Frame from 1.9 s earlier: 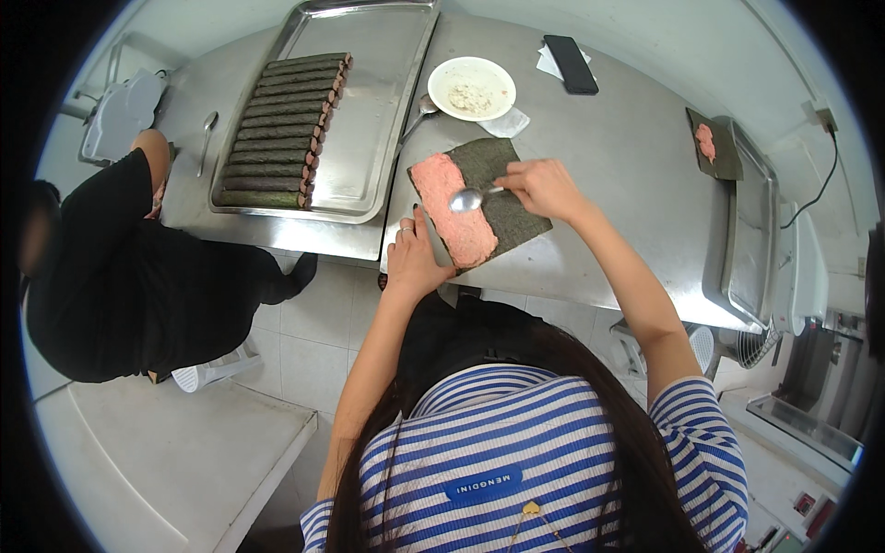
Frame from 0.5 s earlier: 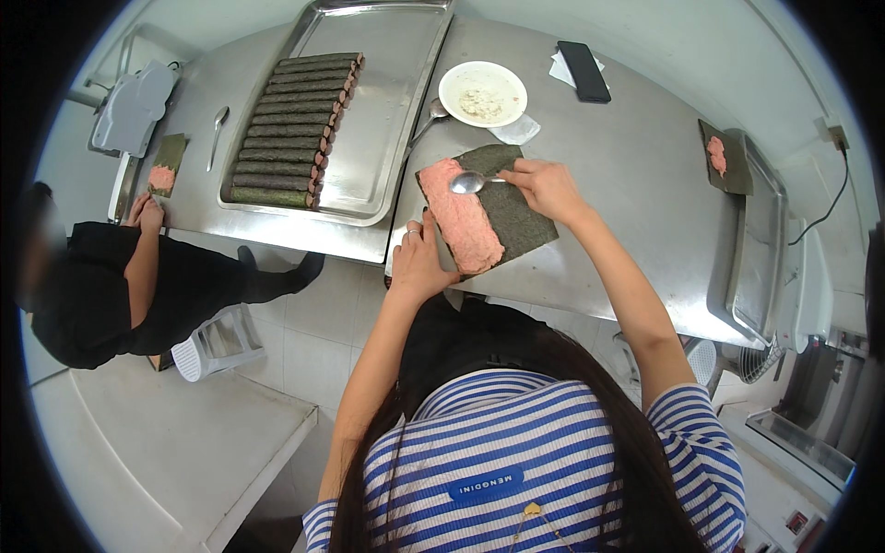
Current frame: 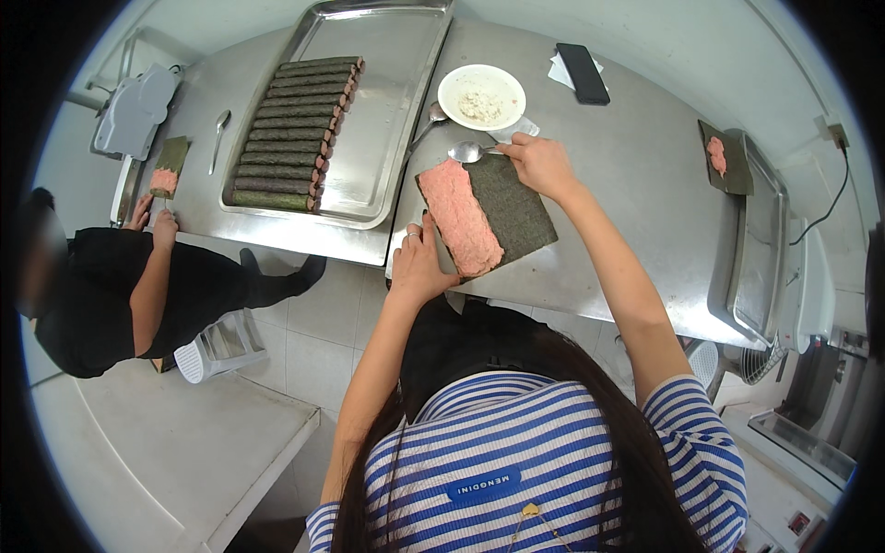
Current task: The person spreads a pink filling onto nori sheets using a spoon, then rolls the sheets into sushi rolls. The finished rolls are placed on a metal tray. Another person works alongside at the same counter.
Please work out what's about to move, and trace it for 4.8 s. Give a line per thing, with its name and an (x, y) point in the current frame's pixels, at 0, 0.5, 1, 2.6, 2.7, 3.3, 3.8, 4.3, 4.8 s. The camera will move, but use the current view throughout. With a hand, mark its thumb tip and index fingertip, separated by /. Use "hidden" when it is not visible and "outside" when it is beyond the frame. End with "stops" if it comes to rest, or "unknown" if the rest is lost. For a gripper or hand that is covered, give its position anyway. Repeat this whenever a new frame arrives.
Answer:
metal spoon: (477, 151) (480, 169) (514, 246) (487, 299) (486, 300) (489, 284) (484, 272) (478, 258) (469, 284)
right hand: (515, 158)/(499, 151) (511, 173)/(502, 169) (550, 253)/(539, 250) (517, 330)/(510, 313) (516, 331)/(509, 314) (518, 317)/(512, 302) (506, 311)/(504, 294) (496, 302)/(497, 279) (493, 317)/(491, 301)

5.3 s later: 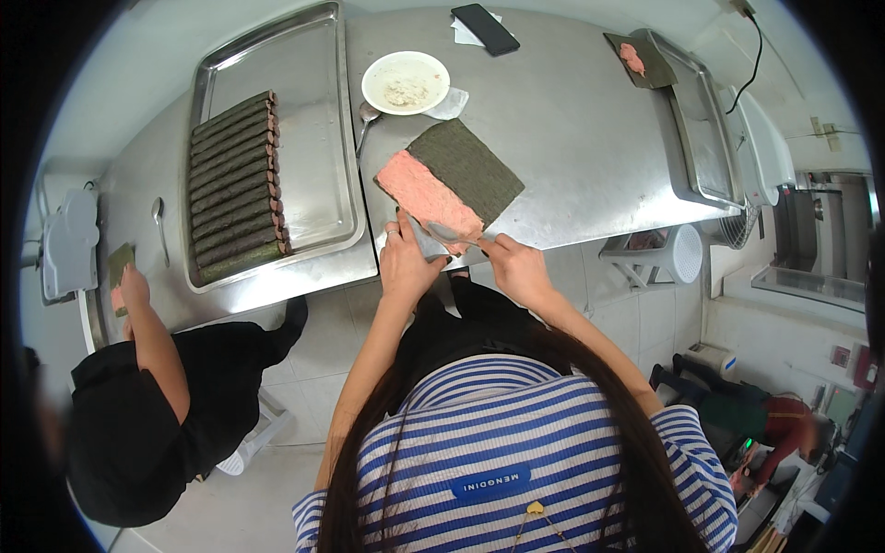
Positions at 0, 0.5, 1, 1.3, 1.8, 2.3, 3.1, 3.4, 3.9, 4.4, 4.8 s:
metal spoon: (454, 236) (444, 228) (427, 210) (430, 186) (417, 180) (433, 183) (408, 177) (421, 148) (465, 226) (457, 208) (425, 158)
right hand: (495, 256)/(484, 240) (482, 247)/(471, 229) (472, 227)/(459, 211) (461, 212)/(455, 197) (451, 203)/(443, 189) (466, 191)/(457, 182) (445, 181)/(435, 171) (457, 161)/(445, 149) (505, 224)/(486, 219) (498, 207)/(480, 199) (465, 152)/(450, 149)

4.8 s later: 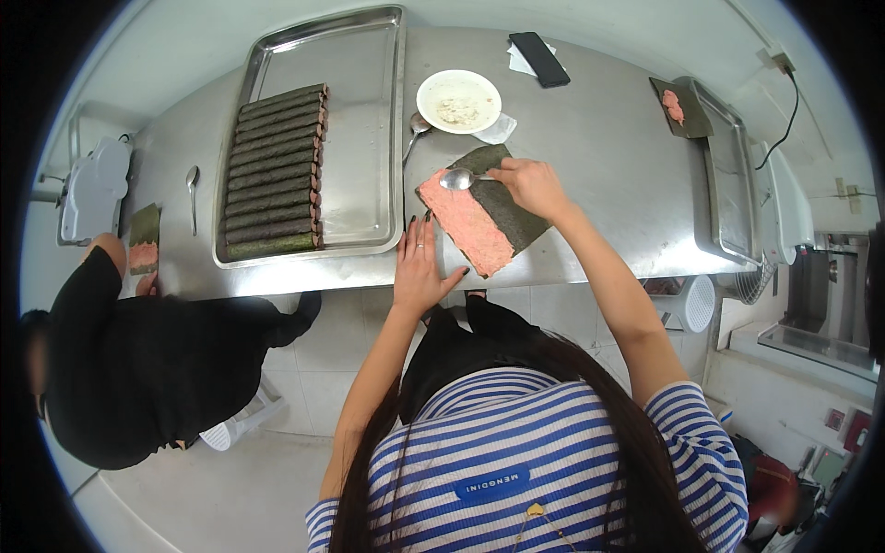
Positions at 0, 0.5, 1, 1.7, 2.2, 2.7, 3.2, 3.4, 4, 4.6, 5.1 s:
metal spoon: (467, 178) (460, 165) (478, 175) (522, 222) (501, 270) (501, 247) (479, 199) (483, 207) (463, 173) (458, 166) (483, 184)
right hand: (506, 179)/(492, 174) (497, 167)/(485, 164) (510, 172)/(501, 171) (560, 228)/(548, 223) (544, 291)/(532, 275) (544, 255)/(528, 243) (520, 195)/(502, 190) (524, 198)/(507, 195) (502, 163)/(486, 159) (498, 155)/(485, 155) (515, 186)/(505, 186)

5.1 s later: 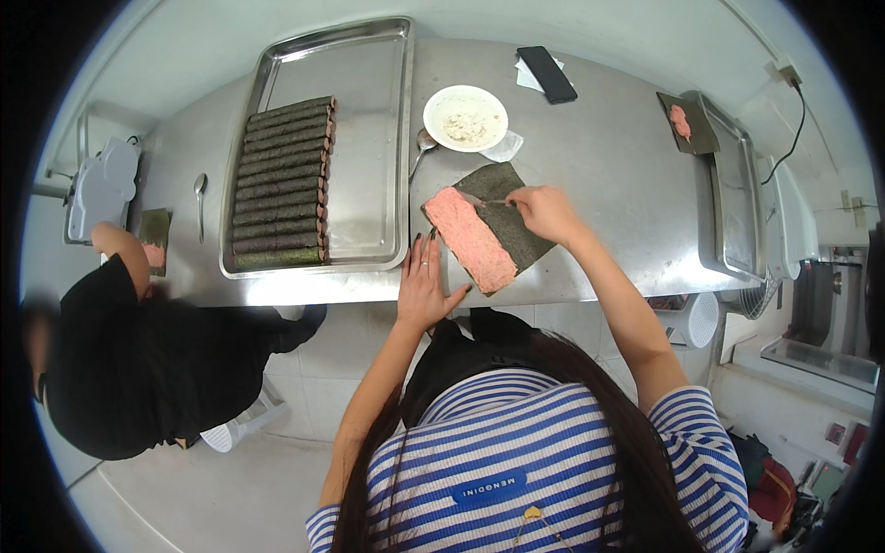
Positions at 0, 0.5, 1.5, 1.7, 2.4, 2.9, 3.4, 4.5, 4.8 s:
metal spoon: (488, 202) (492, 206) (488, 143) (494, 140) (466, 209) (467, 180) (471, 182) (492, 189) (465, 176)
left hand: (468, 286)/(433, 237) (463, 286)/(430, 238) (431, 268)/(416, 251) (428, 265)/(415, 251) (443, 250)/(429, 240) (441, 257)/(429, 225) (440, 253)/(431, 222) stops
right hand: (520, 204)/(510, 203) (527, 223)/(519, 214) (513, 160)/(500, 157) (521, 158)/(508, 154) (512, 210)/(490, 202) (504, 180)/(489, 175) (509, 183)/(493, 177) (536, 187)/(518, 185) (502, 158)/(484, 162)

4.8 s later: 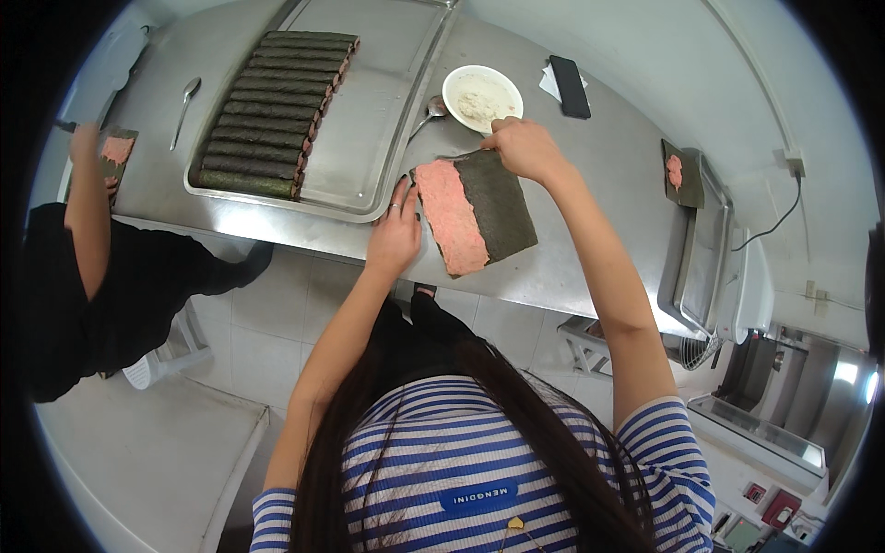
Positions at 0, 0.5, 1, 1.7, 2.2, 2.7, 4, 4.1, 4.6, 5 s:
metal spoon: (465, 153) (464, 160) (470, 186) (492, 177) (472, 166) (479, 168) (534, 210) (531, 198) (513, 139) (517, 141)
left hand: (414, 220)/(411, 187) (413, 219)/(412, 187) (410, 217)/(411, 186) (405, 224)/(405, 191) (402, 263)/(404, 227) (409, 267)/(408, 234) (403, 229)/(397, 219) (404, 227)/(399, 218) (388, 244)/(397, 242) (396, 237)/(406, 237)
right hand: (507, 148)/(488, 147) (512, 163)/(491, 159) (517, 203)/(494, 191) (525, 198)/(509, 187) (498, 184)/(485, 171) (506, 182)/(492, 173) (543, 242)/(535, 229) (543, 226)/(535, 212) (530, 167)/(531, 154) (457, 299)/(456, 289)

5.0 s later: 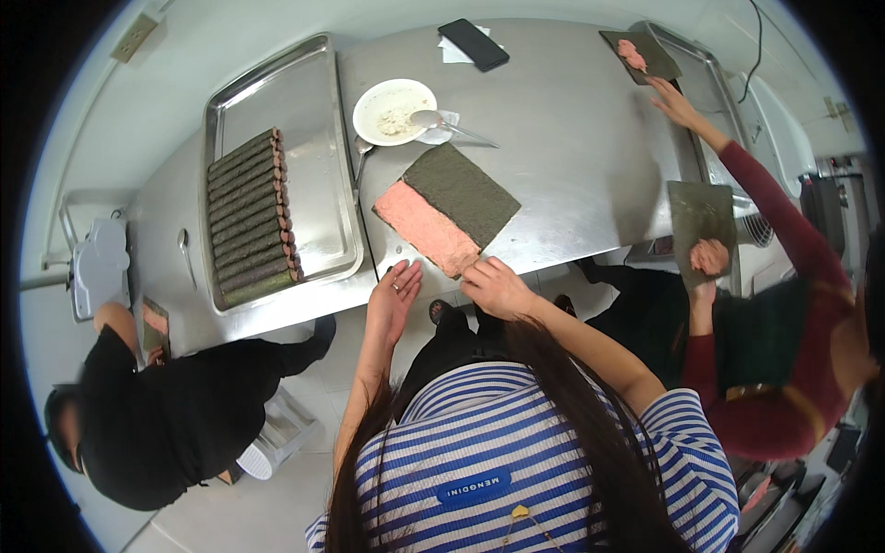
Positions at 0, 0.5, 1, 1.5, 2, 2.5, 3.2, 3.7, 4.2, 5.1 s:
nori sheet with pink filling: (445, 209) (446, 208) (452, 198) (455, 197) (456, 195) (457, 222) (456, 227) stops
left hand: (394, 268)/(407, 262) (397, 264)/(411, 259) (422, 225)/(407, 212) (428, 213)/(409, 199) (426, 222)/(437, 201) (431, 253)/(439, 233) (416, 262)/(419, 245) (415, 264)/(416, 247) (413, 264)/(413, 250) (410, 266)/(414, 241)
right hand: (474, 293)/(469, 285) (464, 278)/(463, 273) (483, 252)/(487, 249) (454, 257)/(447, 233) (453, 236)/(448, 213) (462, 257)/(456, 240) (490, 262)/(489, 251) (466, 262)/(465, 251) (488, 263)/(485, 251) (465, 262)/(456, 249)

